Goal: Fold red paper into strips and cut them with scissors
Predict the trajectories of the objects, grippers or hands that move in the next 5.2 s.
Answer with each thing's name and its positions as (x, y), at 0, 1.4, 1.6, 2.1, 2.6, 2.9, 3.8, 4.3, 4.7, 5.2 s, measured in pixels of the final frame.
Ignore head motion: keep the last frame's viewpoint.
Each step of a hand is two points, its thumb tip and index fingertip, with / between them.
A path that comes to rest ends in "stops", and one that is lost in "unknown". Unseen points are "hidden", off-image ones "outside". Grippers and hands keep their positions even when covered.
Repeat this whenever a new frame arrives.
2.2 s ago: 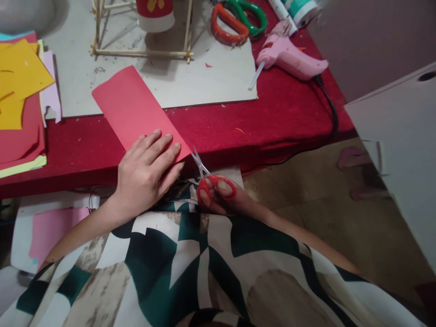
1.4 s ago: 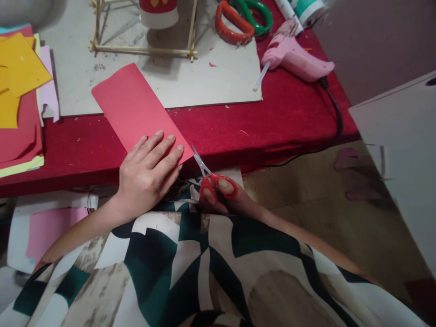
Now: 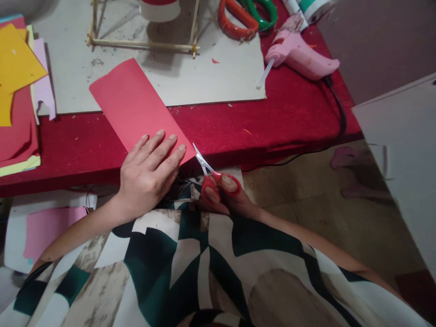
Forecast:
folded red paper: (139, 115) (142, 127) (142, 127) (142, 127) (127, 119) stops
small red-handled scissors: (213, 176) (45, 68) (57, 72) (62, 66) (67, 62) stops
large orange and green scissors: (243, 14) (243, 14) (243, 14) (223, 5) outside hidden (376, 107) hidden hidden (401, 82)
left hand: (173, 166)/(187, 150) (37, 21)/(56, 63) (67, 41)/(60, 71) (66, 57)/(50, 45) (161, 168)/(162, 141) (177, 181)/(183, 152) (250, 212)/(244, 224) (293, 198)/(281, 204) (224, 169)/(222, 184) (270, 185)/(257, 206)

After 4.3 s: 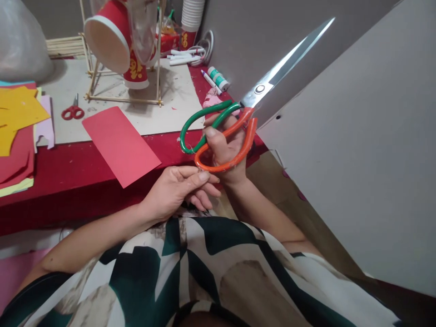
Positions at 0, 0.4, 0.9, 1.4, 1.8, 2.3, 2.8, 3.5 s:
large orange and green scissors: (235, 116) (251, 116) (236, 120) (237, 130) (239, 138) (217, 160) (211, 143) (208, 139)
left hand: (218, 173)/(219, 182) (188, 170)/(189, 180) (210, 171)/(210, 190) (201, 166)/(199, 184) (195, 192)/(192, 184) (191, 189)/(180, 202) (199, 191)/(185, 204) (187, 189)/(180, 202)
right hand: (203, 127)/(206, 125) (210, 129)/(212, 130) (201, 134)/(206, 133) (206, 140)/(210, 139) (209, 156)/(213, 152) (200, 184)/(201, 173) (205, 179)/(203, 171) (203, 164)/(204, 159)

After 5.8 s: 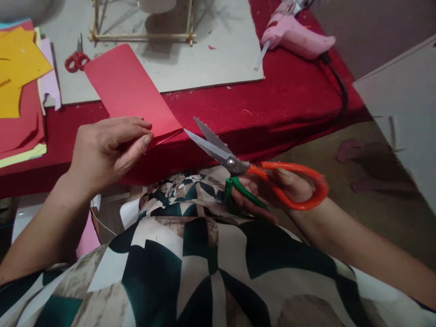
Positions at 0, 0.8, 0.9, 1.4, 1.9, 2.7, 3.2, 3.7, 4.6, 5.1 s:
folded red paper: (133, 94) (134, 93) (134, 94) (128, 97) (126, 99) (125, 96) (125, 96) (120, 100) (117, 103) (74, 101)
large orange and green scissors: (251, 174) (241, 171) (240, 171) (238, 170) (222, 165) (218, 164) (216, 165) (212, 168) (221, 178) (228, 202)
left hand: (149, 140)/(152, 140) (149, 134)/(147, 131) (149, 136)/(148, 130) (161, 147)/(157, 131) (160, 146)/(157, 135) (153, 148)/(158, 138) (151, 148)/(158, 139) (143, 153)/(155, 146) (78, 154)/(114, 149) (83, 165)/(118, 153)
right hand: (274, 169)/(241, 206) (250, 158)/(237, 204) (247, 159)/(235, 206) (237, 154)/(236, 205) (224, 148)/(216, 196) (221, 149)/(219, 197) (219, 153)/(220, 195) (214, 155)/(214, 202) (225, 178)/(211, 205) (232, 212)/(214, 224)

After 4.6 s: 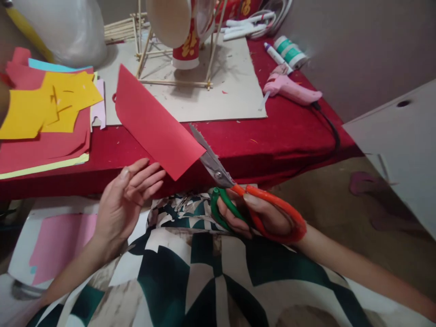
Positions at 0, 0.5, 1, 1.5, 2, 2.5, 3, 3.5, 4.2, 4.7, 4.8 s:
folded red paper: (155, 127) (130, 126) (117, 118) (127, 114) (131, 108) (128, 101) (135, 106) (142, 97) (141, 98) (143, 103) (144, 104)
large orange and green scissors: (236, 193) (244, 212) (240, 205) (240, 200) (238, 196) (248, 191) (249, 190) (244, 173) (238, 171) (242, 176) (242, 177)
left hand: (128, 162)/(147, 161) (138, 170)/(153, 164) (128, 130)/(133, 129) (132, 125)/(139, 127) (139, 121)/(140, 119) (136, 118)/(141, 113) (147, 122)/(150, 123) (143, 105)/(143, 107) (145, 106)/(144, 106) (150, 116)/(150, 115) (150, 117)/(150, 116)
right hand: (241, 192)/(227, 216) (248, 219)/(231, 233) (250, 212)/(222, 225) (245, 201)/(227, 222) (242, 200)/(226, 217) (254, 189)/(229, 215) (257, 193)/(228, 212) (247, 172)/(229, 192) (240, 171)/(229, 193) (252, 176)/(226, 199) (249, 176)/(226, 201)

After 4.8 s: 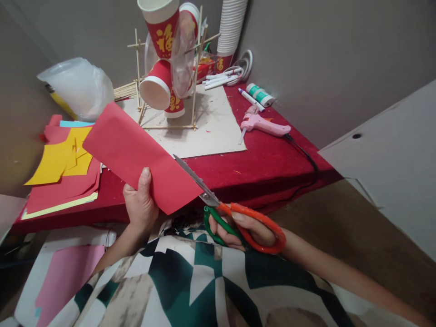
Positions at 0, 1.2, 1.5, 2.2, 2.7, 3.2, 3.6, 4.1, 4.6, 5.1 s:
folded red paper: (141, 158) (139, 169) (146, 169) (149, 165) (147, 167) (150, 171) (149, 173) (149, 174) (155, 175) (159, 178)
left hand: (145, 168)/(146, 164) (144, 178)/(147, 175) (131, 174)/(136, 169) (141, 164)/(143, 160) (144, 168)/(146, 165) (144, 169)/(148, 167) (145, 172)/(149, 170) (146, 175)/(151, 173) (148, 176)/(153, 174) (150, 176)/(155, 175)
right hand: (228, 213)/(214, 235) (224, 214)/(217, 242) (224, 214)/(216, 241) (223, 210)/(220, 236) (225, 205)/(216, 235) (220, 211)/(216, 236) (222, 209)/(213, 236) (222, 206)/(221, 238) (223, 209)/(212, 238) (219, 208)/(215, 236)

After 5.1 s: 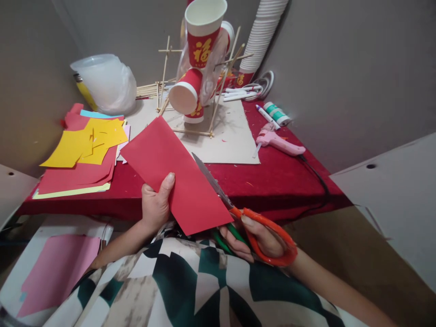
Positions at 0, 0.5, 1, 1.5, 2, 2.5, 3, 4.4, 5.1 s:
folded red paper: (178, 176) (177, 177) (179, 179) (179, 179) (175, 175) (182, 179) (182, 179) (183, 180) (189, 186)
large orange and green scissors: (239, 217) (235, 217) (237, 215) (238, 214) (234, 216) (235, 212) (233, 211) (232, 209) (233, 203)
left hand: (171, 173)/(173, 172) (171, 173)/(172, 172) (174, 175)/(175, 175) (175, 176)/(175, 174) (164, 167)/(166, 164) (172, 170)/(174, 170) (173, 170)/(174, 171) stops
right hand: (235, 214)/(226, 240) (233, 215)/(225, 236) (234, 214)/(229, 238) (232, 214)/(237, 243) (232, 213)/(224, 236) (232, 214)/(226, 231) (229, 212)/(227, 228) (228, 209)/(226, 227) (232, 204)/(235, 232)

